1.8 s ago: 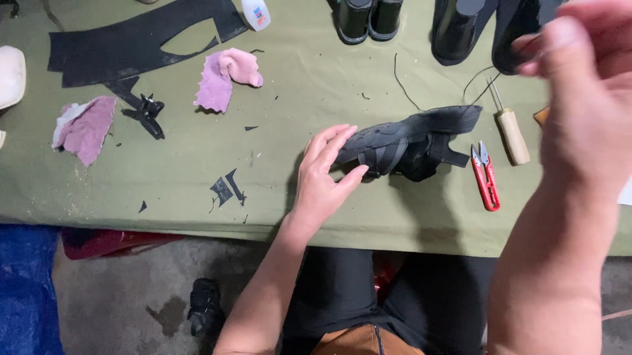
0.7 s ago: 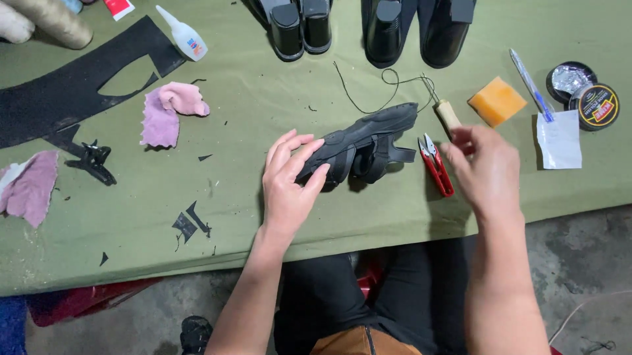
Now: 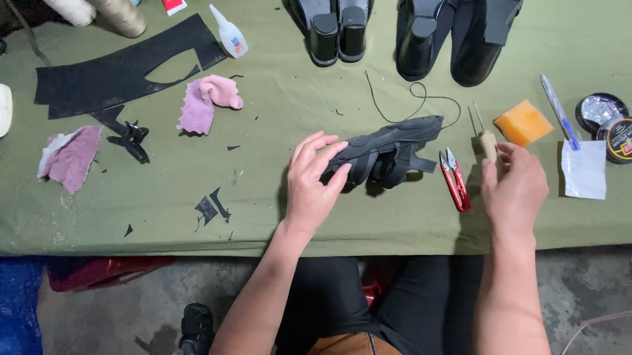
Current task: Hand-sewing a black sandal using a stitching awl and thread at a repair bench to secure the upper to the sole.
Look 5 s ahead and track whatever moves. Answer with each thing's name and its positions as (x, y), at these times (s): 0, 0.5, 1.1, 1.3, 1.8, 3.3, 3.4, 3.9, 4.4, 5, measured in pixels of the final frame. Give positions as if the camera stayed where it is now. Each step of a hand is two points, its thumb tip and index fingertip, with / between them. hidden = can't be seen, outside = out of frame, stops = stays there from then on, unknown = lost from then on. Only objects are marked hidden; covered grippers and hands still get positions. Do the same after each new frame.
wooden-handled stitching awl: (487, 141) (510, 167) (487, 166) (487, 164) (487, 164) (380, 223) (378, 218) (371, 206) (366, 199) (360, 187)
left hand: (344, 162)/(343, 145) (343, 165)/(342, 148) (339, 166)/(337, 146) (337, 167)/(335, 148) (346, 162)/(350, 149) (342, 146)/(343, 132) (336, 150)/(335, 133) (333, 174)/(334, 147) (333, 167)/(334, 143) (338, 160)/(331, 130)
right hand: (489, 161)/(500, 148) (518, 187)/(519, 169) (483, 186)/(504, 170) (476, 184)/(490, 171) (455, 189)/(471, 176) (387, 242)/(384, 224) (382, 235)/(381, 216) (376, 214)/(368, 200) (372, 203)/(362, 190) (366, 192)/(357, 180)

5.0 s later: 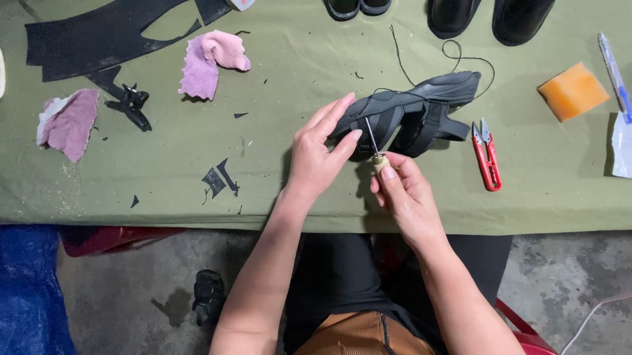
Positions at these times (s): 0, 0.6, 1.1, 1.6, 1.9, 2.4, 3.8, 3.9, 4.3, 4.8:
left hand: (358, 132)/(352, 96) (351, 120)/(351, 96) (348, 122)/(350, 100) (345, 122)/(346, 99) (347, 122)/(347, 100) (346, 121)/(345, 97) (345, 117)/(346, 95) (346, 116)/(346, 95) (344, 119)/(346, 97) (346, 123)/(348, 101)
right hand: (387, 169)/(378, 155) (386, 170)/(378, 154) (384, 174)/(380, 152) (382, 179)/(373, 163) (386, 172)/(374, 162) (383, 167)/(373, 162) (377, 164)/(369, 158) (375, 165)/(371, 158) stops

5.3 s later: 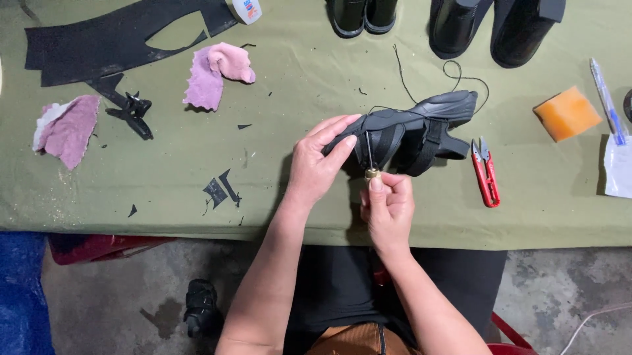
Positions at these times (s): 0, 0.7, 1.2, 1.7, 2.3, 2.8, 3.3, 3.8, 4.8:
right hand: (376, 179)/(375, 175) (383, 179)/(390, 172) (380, 181)/(385, 174) (377, 174)/(372, 177) (377, 175)/(376, 177) (375, 175)/(380, 175) (380, 173)/(370, 177) (376, 176)/(378, 179) (385, 171)/(379, 177)

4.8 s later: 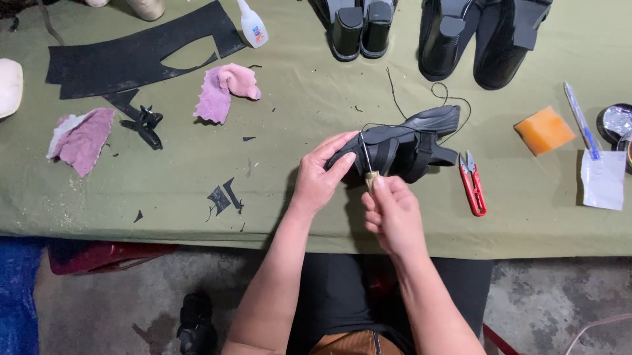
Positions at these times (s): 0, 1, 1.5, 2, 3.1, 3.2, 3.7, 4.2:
black thread: (442, 103) (423, 125) (414, 125) (415, 125) (412, 124) (412, 124) (410, 118) (409, 118)
left hand: (354, 156)/(356, 134) (375, 135)/(378, 128) (372, 125)/(374, 121) (383, 131)/(383, 123) (353, 133)/(352, 131) (350, 135)/(349, 132) (356, 147)/(357, 145) (375, 147)/(374, 147)

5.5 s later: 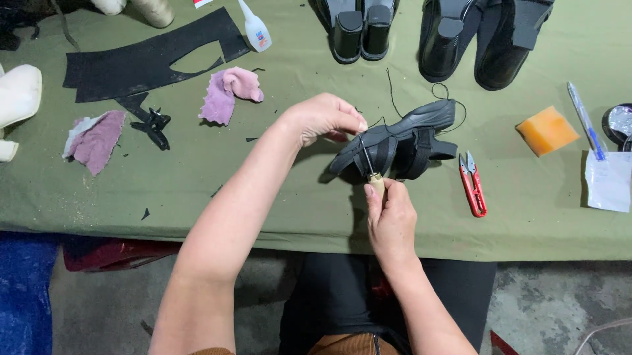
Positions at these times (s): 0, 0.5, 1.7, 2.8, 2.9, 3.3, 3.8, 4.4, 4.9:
wooden-handled stitching awl: (375, 179) (373, 176) (373, 177) (376, 181) (376, 181) (371, 187) (371, 189) stops
left hand: (368, 130)/(366, 127) (350, 131)/(349, 128) (358, 146)/(359, 144) (354, 151)/(356, 150) (355, 151)/(356, 150) (355, 154)/(357, 153) stops
right hand: (370, 187)/(379, 184) (369, 183)/(377, 181) (374, 185)/(377, 188) (370, 192)/(385, 187) (370, 192)/(384, 188) (373, 193)/(369, 198) (379, 193)/(368, 199) (374, 200)/(371, 201) (379, 199)/(366, 203)

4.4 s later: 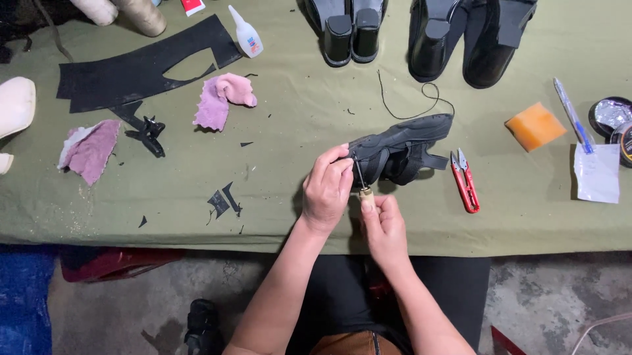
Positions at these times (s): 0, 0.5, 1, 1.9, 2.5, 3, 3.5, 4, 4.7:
black sandal: (392, 149) (394, 148) (393, 149) (394, 148) (392, 145) (394, 145) (395, 146) (393, 147) (384, 138)
wooden-handled stitching awl: (366, 194) (366, 196) (371, 194) (367, 196) (374, 191) (374, 192) (374, 192) (373, 195) (362, 211)
left hand: (348, 160)/(350, 159) (349, 160)/(351, 160) (349, 159)/(351, 159) (349, 157)/(351, 158) (349, 152)/(349, 150) (351, 152)/(352, 147) (351, 154)/(354, 153) (350, 146)/(352, 146) (332, 136)/(334, 136)
right hand: (368, 202)/(366, 203) (373, 201)/(361, 205) (366, 205)/(378, 203) (373, 203)/(362, 206) (376, 202)/(385, 194) (387, 198)/(377, 195) (380, 204)/(380, 193) (377, 208)/(375, 202) (372, 223)/(362, 222)

